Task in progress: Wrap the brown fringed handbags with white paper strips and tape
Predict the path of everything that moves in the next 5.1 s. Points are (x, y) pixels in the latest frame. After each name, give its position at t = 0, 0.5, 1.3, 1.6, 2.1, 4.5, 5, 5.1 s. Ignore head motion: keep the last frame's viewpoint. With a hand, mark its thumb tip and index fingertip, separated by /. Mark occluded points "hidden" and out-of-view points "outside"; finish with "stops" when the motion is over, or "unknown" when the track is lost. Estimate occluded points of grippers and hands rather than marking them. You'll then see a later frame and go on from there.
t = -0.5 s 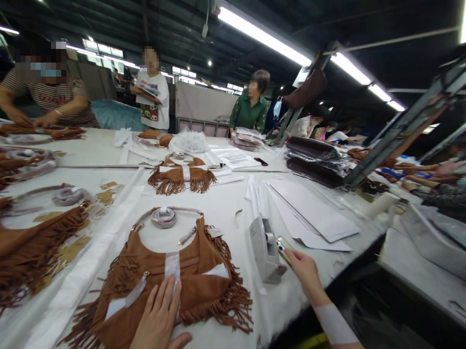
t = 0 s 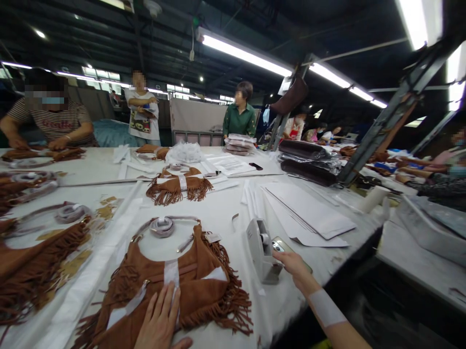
piece of clear tape: hidden (277, 280) (207, 257) (169, 260) (168, 270) hidden hidden hidden
left hand: (185, 332)/(181, 290) (186, 333)/(180, 290) (187, 333)/(179, 282) stops

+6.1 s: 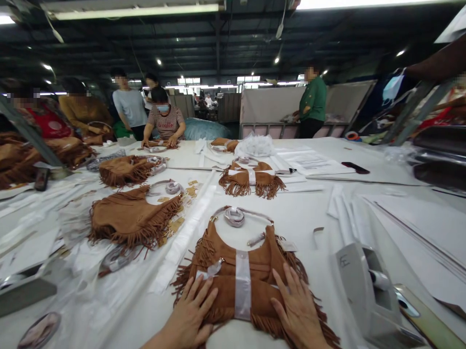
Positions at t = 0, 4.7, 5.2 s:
brown fringed handbag: (242, 279) (259, 171) (259, 171)
brown fringed handbag: (131, 216) hidden (125, 192)
white paper strip: (242, 283) (261, 166) (261, 166)

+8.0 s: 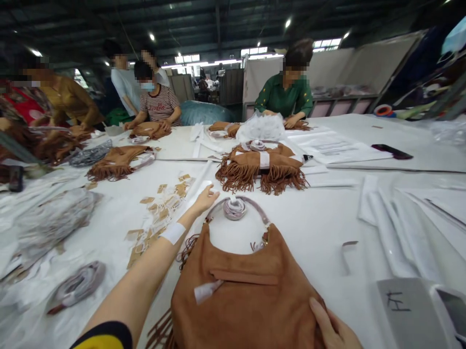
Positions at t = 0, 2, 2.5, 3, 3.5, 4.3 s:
brown fringed handbag: (244, 296) hidden (222, 259) (230, 319) (223, 295) (212, 283)

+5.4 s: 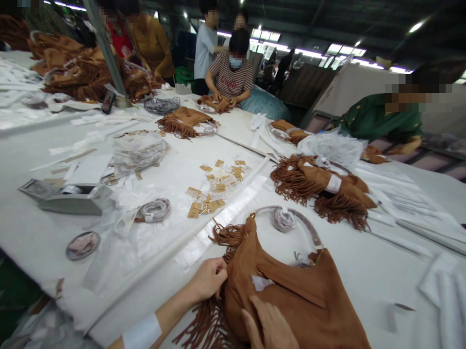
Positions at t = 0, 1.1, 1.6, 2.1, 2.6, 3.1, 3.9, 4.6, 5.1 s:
brown fringed handbag: (288, 296) hidden (296, 333) (282, 313) (274, 292) (294, 324) (285, 310) (282, 306) (280, 303)

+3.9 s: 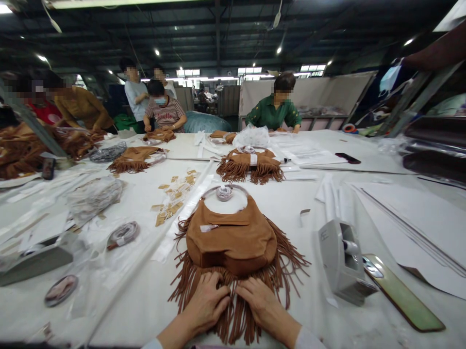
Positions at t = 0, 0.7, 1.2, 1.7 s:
left hand: (226, 299)/(230, 294) (223, 289)/(231, 284) (221, 286)/(226, 288) (212, 300)/(226, 291)
right hand: (248, 299)/(233, 292) (244, 293)/(230, 286) (236, 294)/(234, 287) (275, 301)/(260, 294)

